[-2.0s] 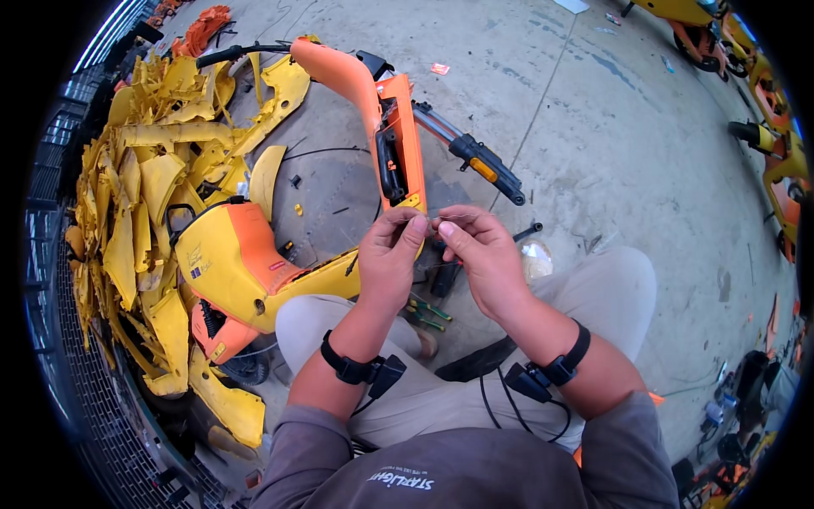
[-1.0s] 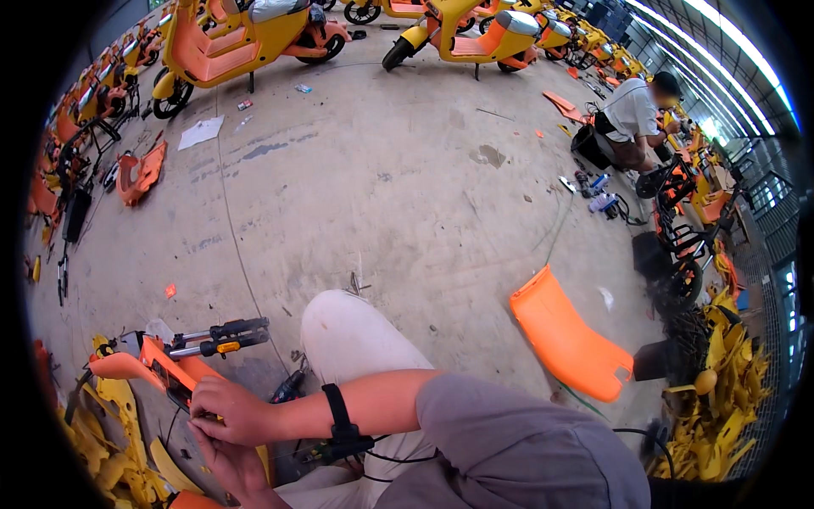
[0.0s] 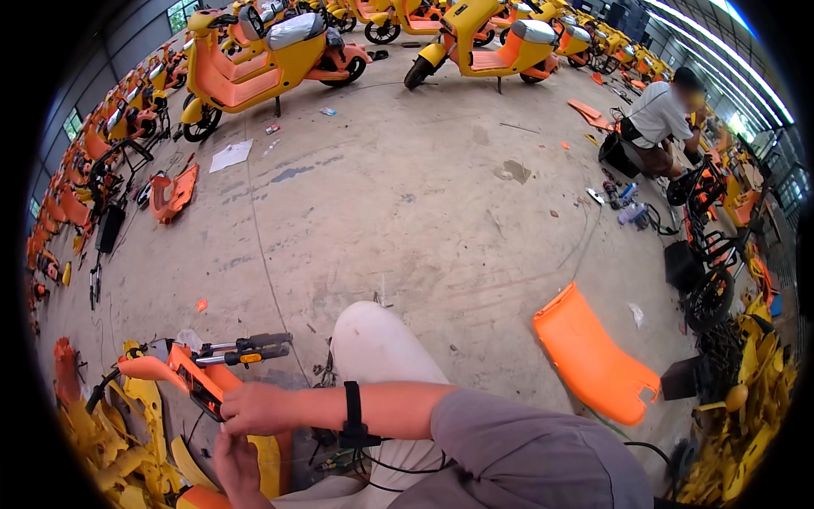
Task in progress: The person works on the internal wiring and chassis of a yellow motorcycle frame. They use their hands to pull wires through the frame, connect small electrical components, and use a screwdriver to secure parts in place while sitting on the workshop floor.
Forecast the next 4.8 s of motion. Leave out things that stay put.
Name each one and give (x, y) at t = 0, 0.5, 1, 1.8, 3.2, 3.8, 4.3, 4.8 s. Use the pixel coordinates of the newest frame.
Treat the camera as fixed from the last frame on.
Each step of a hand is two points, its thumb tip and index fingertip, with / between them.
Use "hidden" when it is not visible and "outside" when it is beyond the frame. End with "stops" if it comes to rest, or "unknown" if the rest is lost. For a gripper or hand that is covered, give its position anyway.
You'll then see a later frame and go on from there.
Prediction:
thin metal wire: (223, 425) hidden hidden (221, 445) (199, 460) (213, 446) (219, 441) (213, 439)
left hand: (221, 431)/(228, 424) (222, 450)/(223, 447) (219, 449)/(223, 444) (218, 450)/(222, 445) (199, 461)/(202, 458) (212, 450)/(214, 446) (214, 446)/(216, 444) (211, 442)/(213, 439)
right hand: (242, 435)/(237, 429) (233, 380)/(234, 382) (239, 344)/(243, 344) (242, 331)/(244, 333) (243, 335)/(246, 339) (240, 378)/(241, 384) (224, 405)/(214, 383) outside

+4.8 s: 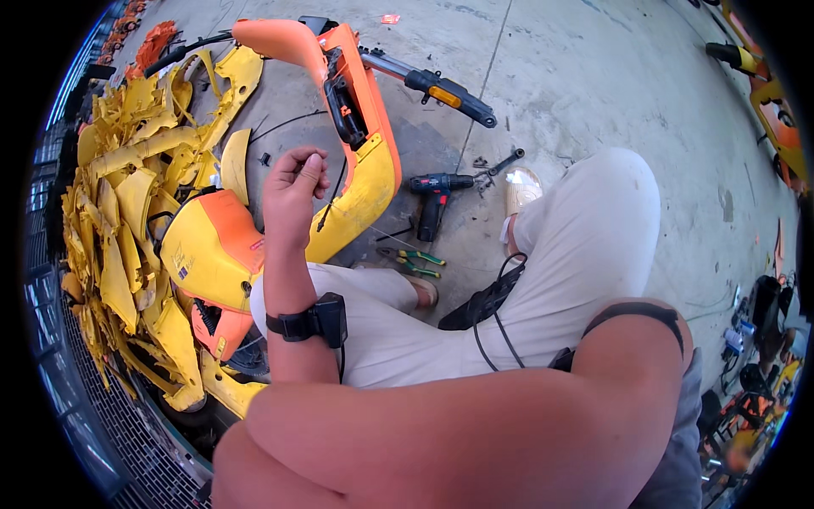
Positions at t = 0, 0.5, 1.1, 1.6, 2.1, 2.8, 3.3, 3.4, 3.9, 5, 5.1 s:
thin metal wire: (322, 155) (313, 166) (421, 131) (478, 114) (550, 133) (545, 149) (408, 152) (409, 160) (338, 169) (304, 143) (318, 140)
left hand: (315, 158)/(320, 154) (311, 167)/(320, 163) (411, 137)/(411, 129) (484, 123)/(482, 118) (544, 132)/(543, 126) (544, 158)/(544, 152) (402, 153)/(404, 147) (400, 165)/(401, 160) (326, 176)/(339, 169) (310, 141)/(318, 143) (318, 137)/(324, 137)
right hand: (338, 451)/(316, 452) (377, 458)/(353, 464) (436, 237)/(428, 230) (425, 210)/(416, 194) (452, 175)/(443, 167) (455, 200)/(450, 188) (452, 211)/(455, 203) (508, 146)/(509, 139) (493, 60)/(474, 71) (478, 95)/(473, 87) (476, 95)/(471, 87)

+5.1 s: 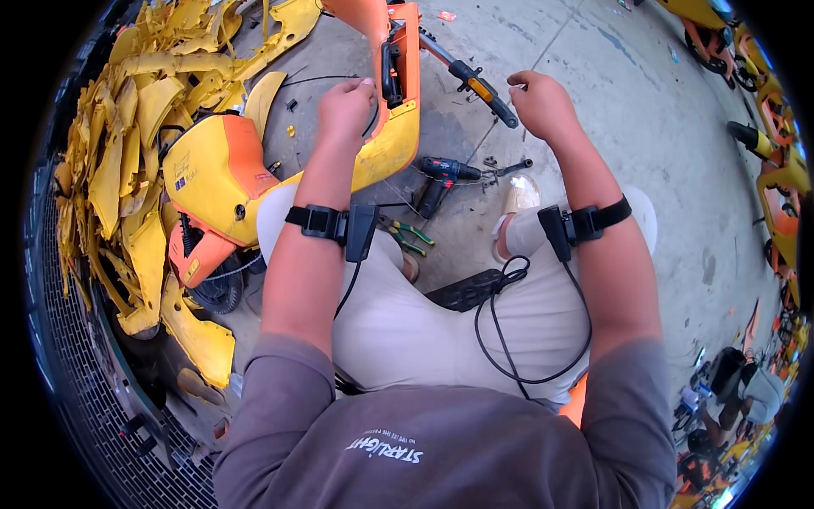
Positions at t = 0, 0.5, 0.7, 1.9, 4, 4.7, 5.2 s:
thin metal wire: (370, 83) (389, 114) (388, 118) (372, 90) (378, 68) (376, 81) (386, 68)
left hand: (371, 80)/(374, 84) (389, 116)/(390, 118) (388, 119)/(390, 121) (365, 96)/(371, 97) unknown
right hand: (516, 89)/(513, 83) (549, 110)/(546, 110) (557, 110)/(552, 111) (545, 91)/(535, 85) (526, 77)/(520, 80) (525, 76)/(519, 81) (526, 70)/(515, 72)

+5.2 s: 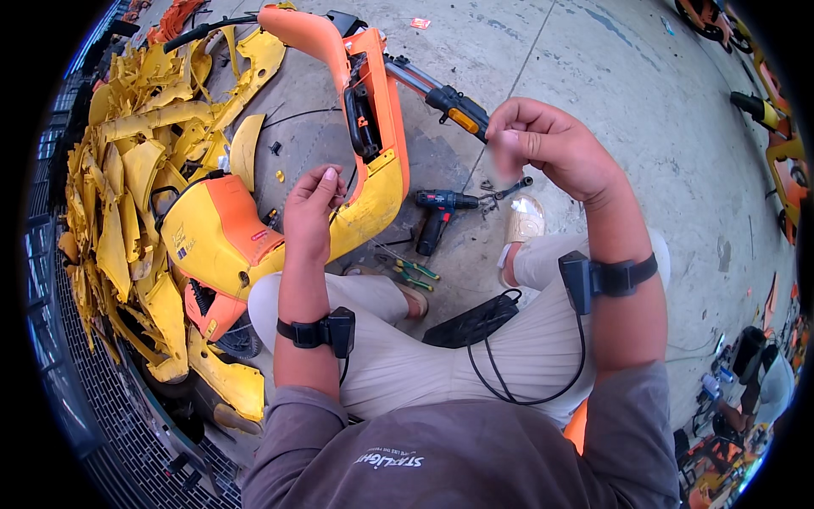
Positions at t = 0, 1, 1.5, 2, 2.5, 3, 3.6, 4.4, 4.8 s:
thin metal wire: (336, 169) (338, 169) (339, 169) (341, 169) (345, 167) (352, 170) (337, 173) (292, 192) (284, 195)
right hand: (505, 136)/(492, 138) (500, 123)/(484, 126) (499, 123)/(483, 128) (500, 120)/(484, 125) (507, 104)/(492, 108) (500, 99)/(495, 112) (493, 104)/(491, 118) (490, 65)/(480, 75) (464, 70)/(456, 78)

